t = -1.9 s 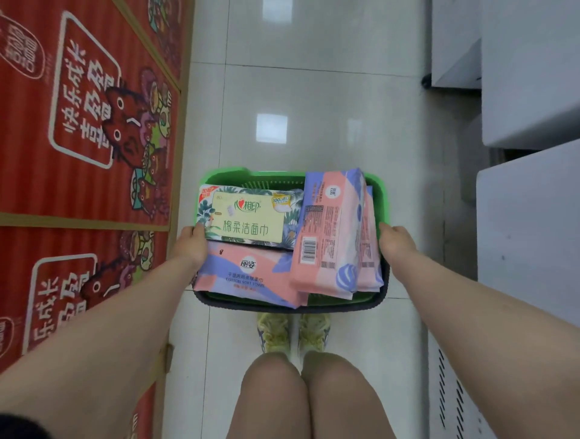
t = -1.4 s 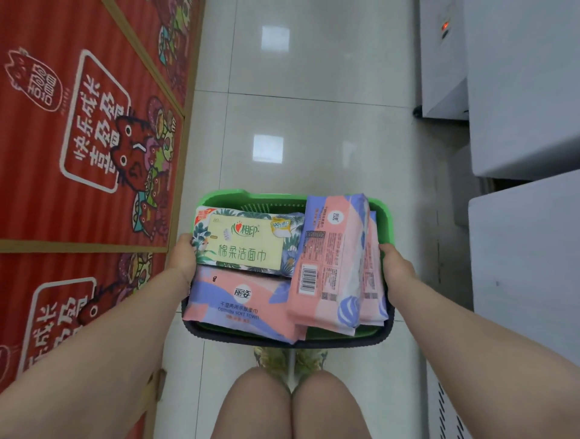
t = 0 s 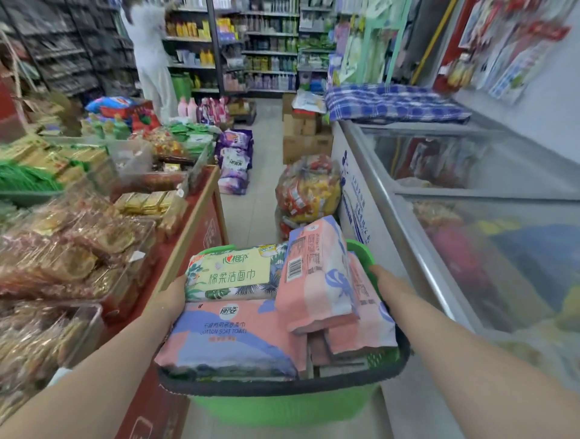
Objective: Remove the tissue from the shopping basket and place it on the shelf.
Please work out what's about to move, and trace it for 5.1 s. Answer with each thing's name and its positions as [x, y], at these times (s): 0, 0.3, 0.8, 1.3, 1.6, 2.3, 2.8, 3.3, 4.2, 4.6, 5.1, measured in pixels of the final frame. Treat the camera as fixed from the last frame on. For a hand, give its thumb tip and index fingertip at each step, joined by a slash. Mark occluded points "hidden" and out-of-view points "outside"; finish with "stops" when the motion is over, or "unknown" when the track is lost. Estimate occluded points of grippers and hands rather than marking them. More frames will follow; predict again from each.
green shopping basket: [285, 335] [282, 267] [267, 180] [272, 131] [263, 117] [240, 98] [245, 88] [254, 78] [274, 71] [277, 70] [288, 70]
green floral tissue pack: [236, 273] [239, 216] [234, 145] [247, 107] [240, 96] [223, 84] [229, 77] [243, 69] [267, 62] [272, 62] [284, 64]
pink and blue tissue pack: [233, 337] [238, 265] [235, 175] [250, 126] [244, 112] [225, 95] [232, 87] [243, 77] [265, 69] [270, 68] [281, 69]
pink and blue tissue pack: [316, 273] [309, 216] [287, 144] [288, 105] [276, 94] [250, 81] [253, 75] [263, 69] [283, 64] [286, 65] [296, 67]
pink and blue tissue pack: [364, 312] [352, 245] [316, 164] [309, 119] [295, 105] [264, 89] [265, 81] [273, 75] [290, 70] [293, 71] [301, 71]
left hand: [183, 271]/[188, 291] [192, 217]/[198, 240] [203, 145]/[210, 161] [222, 110]/[230, 117] [219, 97]/[226, 103] [206, 83]/[211, 86] [216, 76]/[221, 81] [231, 65]/[232, 73] [257, 62]/[261, 66] [264, 61]/[266, 66] [277, 61]/[277, 65]
right hand: [366, 266]/[365, 288] [351, 208]/[355, 226] [317, 146]/[319, 155] [309, 105]/[309, 113] [296, 94]/[297, 100] [266, 85]/[267, 88] [266, 77]/[267, 80] [275, 71]/[276, 74] [291, 64]/[292, 68] [294, 65]/[296, 69] [303, 68]/[303, 71]

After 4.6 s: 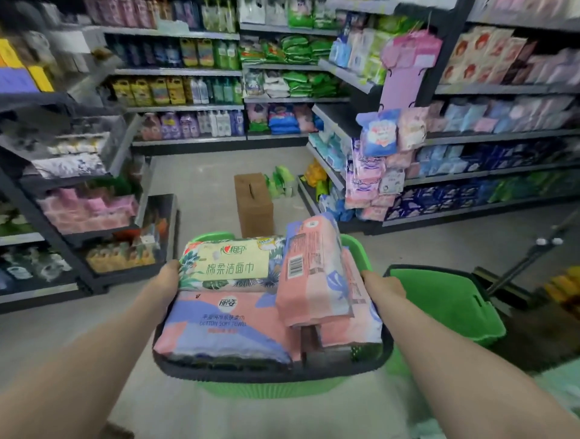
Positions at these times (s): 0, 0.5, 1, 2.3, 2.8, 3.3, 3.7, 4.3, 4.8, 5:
green shopping basket: [274, 319] [284, 213] [295, 182] [329, 174] [319, 181] [320, 176] [316, 164] [306, 159] [304, 155] [304, 152]
green floral tissue pack: [232, 263] [262, 190] [286, 168] [342, 177] [339, 190] [341, 189] [337, 179] [325, 174] [321, 170] [322, 167]
pink and blue tissue pack: [227, 326] [255, 225] [273, 190] [319, 172] [316, 177] [320, 173] [323, 163] [314, 158] [312, 154] [313, 152]
pink and blue tissue pack: [313, 270] [310, 184] [321, 167] [342, 177] [325, 187] [318, 180] [309, 166] [296, 160] [294, 155] [294, 152]
pink and blue tissue pack: [357, 306] [336, 210] [336, 190] [330, 193] [306, 198] [298, 187] [289, 169] [277, 161] [276, 156] [276, 154]
left hand: [179, 262]/[196, 282] [231, 175]/[232, 191] [263, 160]/[262, 173] [343, 163]/[336, 169] [346, 177]/[340, 180] [355, 177]/[345, 183] [355, 169]/[347, 176] [344, 169]/[336, 170] [341, 162]/[334, 168] [340, 160]/[335, 167]
right hand: [360, 275]/[367, 290] [339, 199]/[341, 211] [343, 174]/[344, 183] [347, 196]/[339, 203] [317, 206]/[310, 206] [303, 198]/[297, 193] [290, 176]/[284, 180] [277, 167]/[274, 168] [276, 162]/[273, 164] [275, 159]/[274, 159]

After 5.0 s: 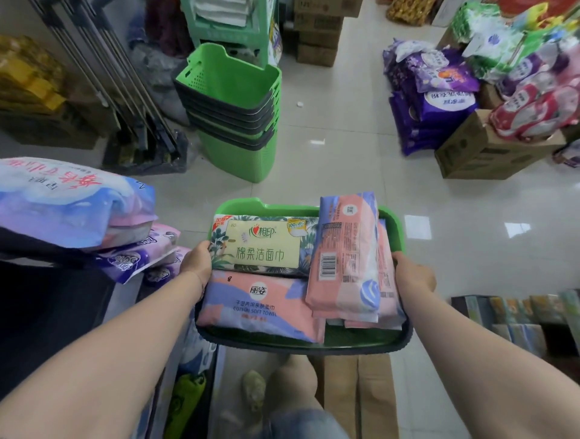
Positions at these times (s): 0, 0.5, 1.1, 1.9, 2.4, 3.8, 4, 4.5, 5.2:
green shopping basket: [304, 279] [312, 279] [311, 284] [324, 349] stops
green floral tissue pack: [263, 244] [275, 252] [288, 274] [289, 277] [294, 276] [214, 312] [191, 331] [99, 377] outside
pink and blue tissue pack: [260, 306] [275, 300] [287, 309] stops
pink and blue tissue pack: [345, 257] [341, 261] [334, 281] [325, 285] stops
pink and blue tissue pack: [388, 281] [373, 282] [356, 295] hidden hidden hidden hidden hidden hidden
left hand: [212, 239]/[222, 252] [234, 249]/[237, 262] [257, 271]/[260, 280] [258, 270]/[254, 271] [270, 289]/[263, 278] [235, 346]/[192, 334] [215, 388]/[161, 403] outside outside
right hand: [394, 256]/[392, 272] [382, 261]/[381, 277] [357, 281]/[353, 287] [340, 252]/[343, 247] [266, 296]/[267, 259] [242, 360]/[201, 323] [241, 349]/[205, 328] [190, 362]/[163, 370] [46, 394]/outside

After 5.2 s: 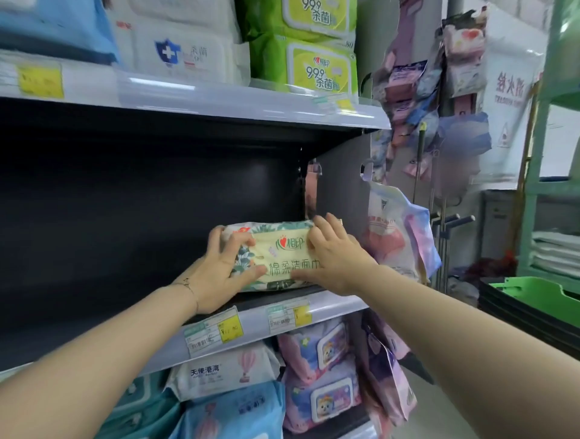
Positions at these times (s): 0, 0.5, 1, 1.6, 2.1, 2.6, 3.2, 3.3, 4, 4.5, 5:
green floral tissue pack: [274, 256] [271, 245] [278, 241] stops
pink and blue tissue pack: outside outside outside outside outside outside outside [439, 438] [229, 257] [169, 266] [169, 256]
left hand: [263, 269]/[255, 243] [282, 263]/[285, 249] [384, 358]/[393, 331] outside outside outside outside outside/[398, 428] [204, 285]/[184, 245] [141, 280]/[117, 268] [148, 275]/[139, 264]
right hand: [293, 271]/[309, 233] [308, 262]/[319, 263] [412, 350]/[413, 339] outside outside outside outside/[478, 414] outside/[468, 392] [278, 293]/[281, 229] [193, 294]/[195, 269] [195, 286]/[206, 276]

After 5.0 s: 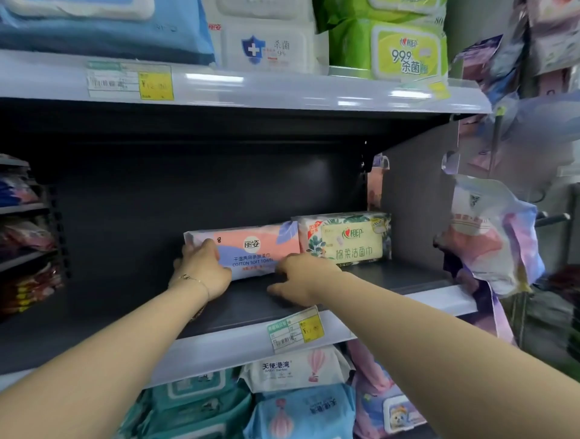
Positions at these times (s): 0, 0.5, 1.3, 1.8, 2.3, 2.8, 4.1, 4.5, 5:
pink and blue tissue pack: hidden hidden hidden outside outside outside [313, 254] [277, 222] [281, 220]
left hand: [225, 268]/[217, 258] [337, 281]/[334, 264] outside outside outside outside [297, 305]/[228, 201] [280, 255]/[257, 249] [253, 260]/[214, 226]
right hand: [269, 282]/[277, 272] [377, 284]/[379, 268] outside unknown

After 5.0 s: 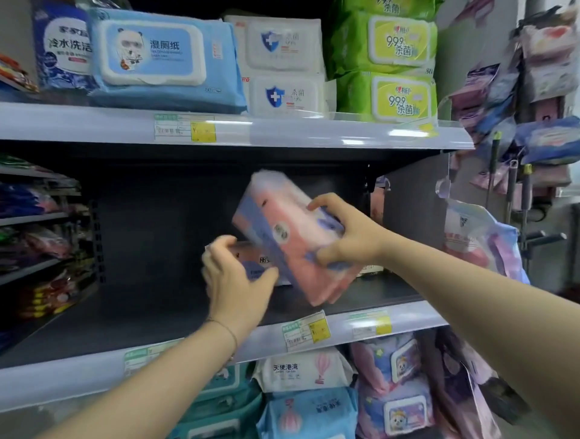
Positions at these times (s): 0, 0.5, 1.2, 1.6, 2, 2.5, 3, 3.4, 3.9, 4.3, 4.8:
pink and blue tissue pack: [297, 237] [274, 272] [265, 273] [265, 273] [265, 273] [265, 273] [265, 273] [265, 273] [265, 273] [265, 273] hidden
pink and blue tissue pack: hidden hidden hidden hidden hidden hidden outside outside [489, 406] [385, 279] [278, 267]
left hand: [272, 270]/[240, 241] [241, 283]/[246, 253] [414, 401]/[403, 373] outside outside outside outside outside outside/[414, 343] [443, 370]/[353, 297] [244, 282]/[230, 227]
right hand: [312, 257]/[307, 211] [294, 273]/[285, 251] [435, 393]/[427, 370] outside outside outside outside outside [544, 425]/[539, 377] [386, 309]/[405, 275] [289, 289]/[284, 264]

